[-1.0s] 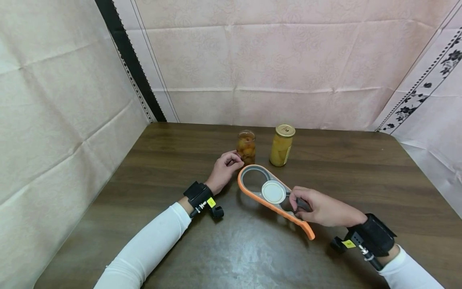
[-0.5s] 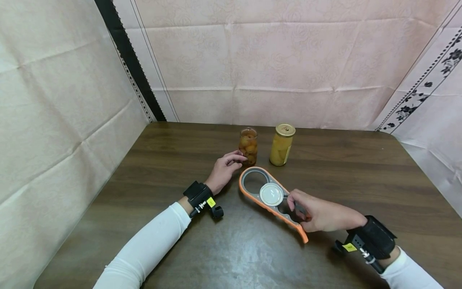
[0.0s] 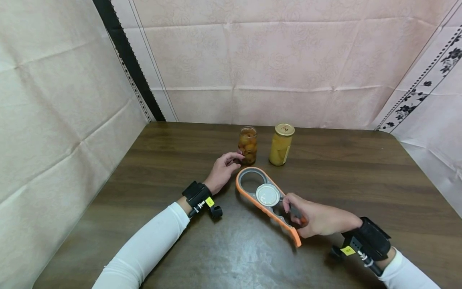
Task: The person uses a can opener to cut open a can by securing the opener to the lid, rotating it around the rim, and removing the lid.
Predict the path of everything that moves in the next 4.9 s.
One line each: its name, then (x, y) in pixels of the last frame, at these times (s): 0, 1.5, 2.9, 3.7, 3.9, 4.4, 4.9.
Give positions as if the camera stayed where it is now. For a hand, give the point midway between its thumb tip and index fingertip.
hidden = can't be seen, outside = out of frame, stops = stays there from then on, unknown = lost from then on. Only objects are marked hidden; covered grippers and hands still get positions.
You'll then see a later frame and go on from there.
orange and gray jar opener: (267, 201) (262, 211) (266, 195) (269, 179) (270, 175) (273, 169) (274, 191)
white round jar lid: (267, 195) (262, 206) (266, 207) stops
left hand: (240, 161) (239, 163) (239, 162) (241, 159) (240, 160) (242, 166) (250, 168)
right hand: (290, 224) (284, 232) (286, 217) (292, 201) (293, 196) (290, 191) (293, 189)

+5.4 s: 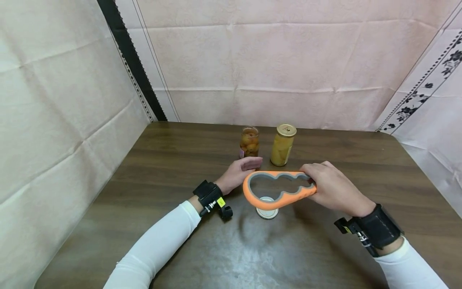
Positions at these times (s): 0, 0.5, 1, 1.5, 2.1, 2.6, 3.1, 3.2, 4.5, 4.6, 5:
orange and gray jar opener: (279, 188) (285, 192) (288, 190) (287, 190) (288, 192) (288, 194) (289, 195) (287, 196) stops
yellow fruit jar with gold lid: (283, 145) (283, 145) (283, 145) (283, 145) (284, 145) (284, 149) (281, 152) (280, 153) (270, 162) (269, 162) (260, 171)
left hand: (258, 165) (266, 161) (272, 157) (275, 153) (281, 149) (285, 150) (283, 155) (284, 156) (277, 171) (276, 172) (267, 180)
right hand: (300, 184) (303, 188) (309, 185) (309, 185) (310, 189) (310, 191) stops

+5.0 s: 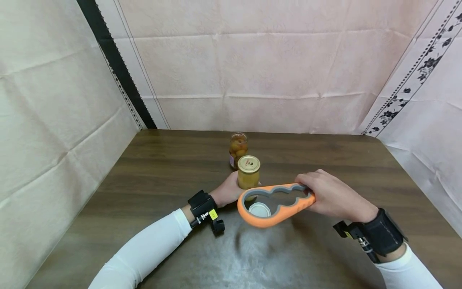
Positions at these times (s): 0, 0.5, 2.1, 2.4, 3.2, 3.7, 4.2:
orange and gray jar opener: (276, 203) (275, 203) (252, 190) (243, 189) (236, 186) (235, 183) (234, 182)
yellow fruit jar with gold lid: (248, 176) (239, 185) (237, 192) stops
left hand: (256, 185) (249, 196) (268, 171) (258, 174) (250, 193) (250, 196) (250, 198)
right hand: (296, 197) (294, 196) (274, 181) (267, 178) (260, 177) (258, 176) (255, 172)

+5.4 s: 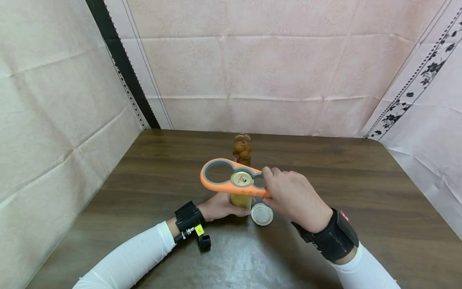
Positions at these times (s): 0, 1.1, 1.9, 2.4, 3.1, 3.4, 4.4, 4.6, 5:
right hand: (265, 190) (264, 180) (267, 186) (267, 187) (264, 187) (265, 186) stops

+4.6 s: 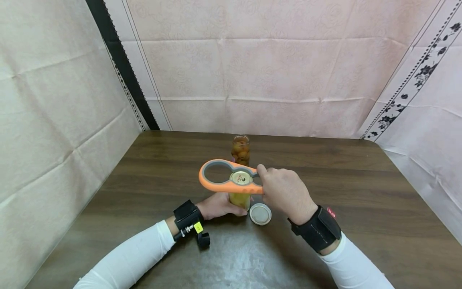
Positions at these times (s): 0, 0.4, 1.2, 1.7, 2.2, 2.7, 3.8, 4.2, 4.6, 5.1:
right hand: (263, 183) (262, 183) (261, 181) (261, 174) (254, 173) (252, 177) (258, 173) stops

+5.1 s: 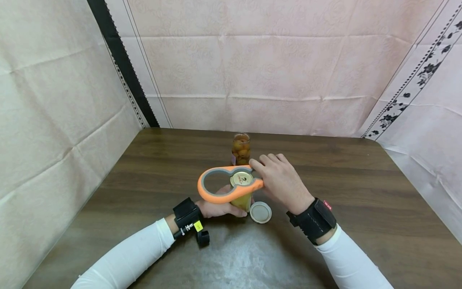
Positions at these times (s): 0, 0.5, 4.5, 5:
orange and gray jar opener: (236, 182) (236, 184) (235, 193) (235, 194)
right hand: (256, 172) (257, 170) (250, 166) (248, 166)

